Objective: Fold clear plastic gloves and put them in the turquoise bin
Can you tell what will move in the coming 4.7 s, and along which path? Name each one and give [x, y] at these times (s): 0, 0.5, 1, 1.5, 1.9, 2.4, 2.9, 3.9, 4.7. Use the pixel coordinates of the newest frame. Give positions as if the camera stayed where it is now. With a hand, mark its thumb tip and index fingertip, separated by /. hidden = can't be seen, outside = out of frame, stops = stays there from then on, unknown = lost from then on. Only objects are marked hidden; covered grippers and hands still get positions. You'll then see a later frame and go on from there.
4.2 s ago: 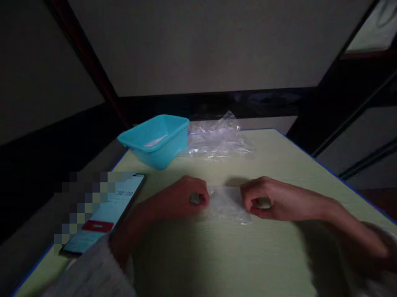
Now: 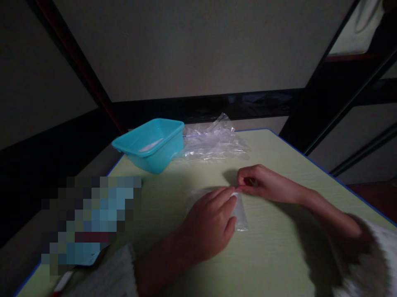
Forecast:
folded clear plastic glove: [218, 206] [218, 207] [218, 208] [223, 209] [224, 209] [226, 211] [227, 212] [226, 204] [226, 203]
left hand: [234, 215]/[239, 202] [251, 248]/[249, 208] [257, 257]/[252, 208] [223, 207]/[222, 187] [219, 203]/[219, 185] [218, 201]/[227, 199] [220, 204]/[228, 204] [226, 214]/[222, 187] [227, 215]/[224, 187]
right hand: [235, 189]/[246, 193] [242, 188]/[244, 193] [239, 188]/[242, 194] [238, 189]/[242, 195] [235, 193]/[237, 194] [233, 201]/[238, 195] [235, 206]/[233, 190] [240, 192]/[234, 183] [241, 187]/[243, 189]

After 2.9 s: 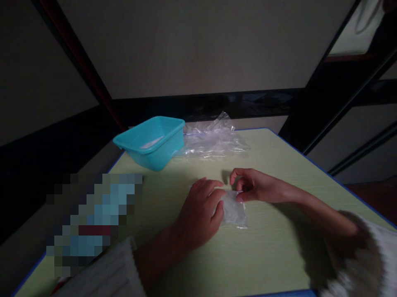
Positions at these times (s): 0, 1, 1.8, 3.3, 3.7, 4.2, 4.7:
folded clear plastic glove: [227, 208] [226, 200] [226, 200] [223, 198] [222, 196] [216, 199] [221, 203]
left hand: [220, 200]/[228, 200] [226, 210]/[222, 184] [226, 211]/[224, 184] [247, 242]/[247, 203] [250, 244]/[250, 206] [252, 242]/[246, 208] [243, 228]/[233, 192]
right hand: [235, 202]/[233, 187] [240, 189]/[234, 180] [241, 184]/[242, 186] [252, 205]/[257, 192] [250, 195]/[254, 191] [237, 224]/[227, 183] [237, 229]/[228, 186]

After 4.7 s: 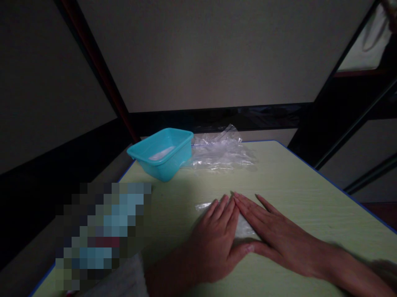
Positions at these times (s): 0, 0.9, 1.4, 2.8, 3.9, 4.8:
folded clear plastic glove: [228, 219] [225, 221] [224, 222] stops
left hand: [253, 250]/[241, 207] [211, 233]/[207, 202] [208, 231]/[199, 201] [195, 202]/[199, 185] [229, 268]/[220, 241] [213, 246]/[226, 245]
right hand: [246, 250]/[236, 202] [246, 246]/[233, 203] [246, 246]/[232, 203] [249, 240]/[246, 244] [253, 246]/[253, 249] [241, 235]/[233, 233]

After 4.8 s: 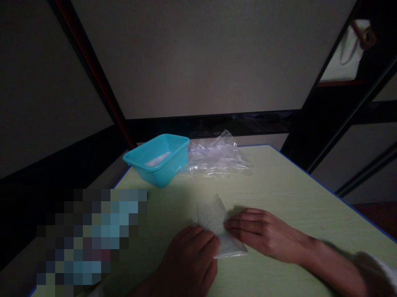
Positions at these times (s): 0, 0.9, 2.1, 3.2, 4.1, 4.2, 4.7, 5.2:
folded clear plastic glove: [216, 227] [213, 211] [211, 213] [217, 215] [217, 211] [217, 211] [218, 209] [224, 211]
left hand: [209, 251]/[222, 250] [204, 218]/[197, 200] [201, 214]/[195, 189] [229, 239]/[215, 204] [221, 236]/[219, 209] [221, 236]/[219, 210] [214, 223]/[221, 209] [217, 214]/[219, 233]
right hand: [236, 239]/[229, 238] [224, 206]/[228, 213] [211, 246]/[205, 206] [217, 242]/[209, 204] [227, 225]/[223, 224] [229, 223]/[222, 224] [229, 215]/[225, 220] [233, 203]/[225, 205]

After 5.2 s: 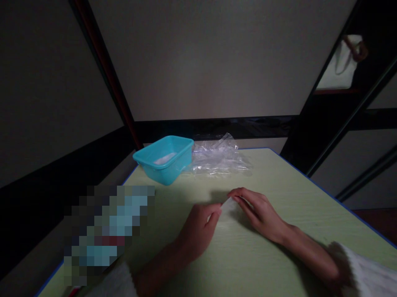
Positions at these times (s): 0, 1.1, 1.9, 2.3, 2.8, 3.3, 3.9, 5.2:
folded clear plastic glove: [227, 206] [225, 206] [229, 194] [211, 170] [199, 154] [210, 138] [209, 157] [211, 178]
turquoise plastic bin: [165, 159] [165, 159] [165, 159] [165, 159] [167, 153] [176, 153] [204, 167] [215, 171]
left hand: [221, 209]/[222, 225] [230, 216]/[228, 213] [202, 195]/[205, 188] [172, 170]/[174, 157] [167, 164]/[171, 164] [173, 171]/[177, 173] [194, 186]/[202, 190] [200, 191]/[209, 199]
right hand: [236, 199]/[228, 200] [229, 201]/[230, 194] [235, 192]/[236, 190] [212, 169]/[216, 172] [194, 149]/[189, 151] [209, 140]/[206, 134] [213, 146]/[208, 154] [226, 169]/[209, 166]

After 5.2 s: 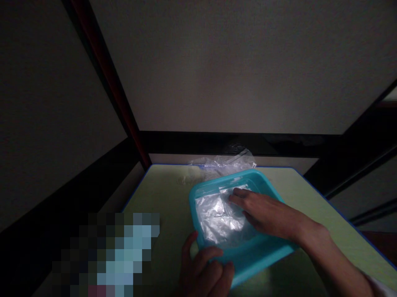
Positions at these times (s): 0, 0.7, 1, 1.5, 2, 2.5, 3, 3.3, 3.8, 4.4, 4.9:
folded clear plastic glove: [228, 214] [227, 214] [227, 215] [224, 213] [170, 180] stops
turquoise plastic bin: [241, 225] [240, 225] [239, 224] [235, 222] [228, 213] [185, 182] [170, 178] stops
unfolded clear plastic glove: hidden hidden hidden hidden hidden hidden [225, 189] [225, 189] [224, 187] [231, 210] [237, 231]
left hand: [223, 266]/[232, 269] [224, 267]/[233, 268] [225, 268]/[232, 266] [223, 267]/[231, 265] [215, 255]/[221, 253] [186, 210]/[188, 213] [178, 197]/[176, 198] [176, 194]/[176, 193] [204, 211]/[207, 209] [217, 231]/[225, 217] [229, 247]/[234, 255]
right hand: [250, 211]/[226, 200] [242, 202]/[223, 197] [247, 202]/[226, 196] [249, 207]/[241, 213] [266, 189]/[249, 190] [269, 189]/[250, 190] [253, 194]/[243, 197] [237, 200]/[226, 184] [234, 194]/[230, 197] [246, 223]/[242, 225] [248, 253]/[245, 246]

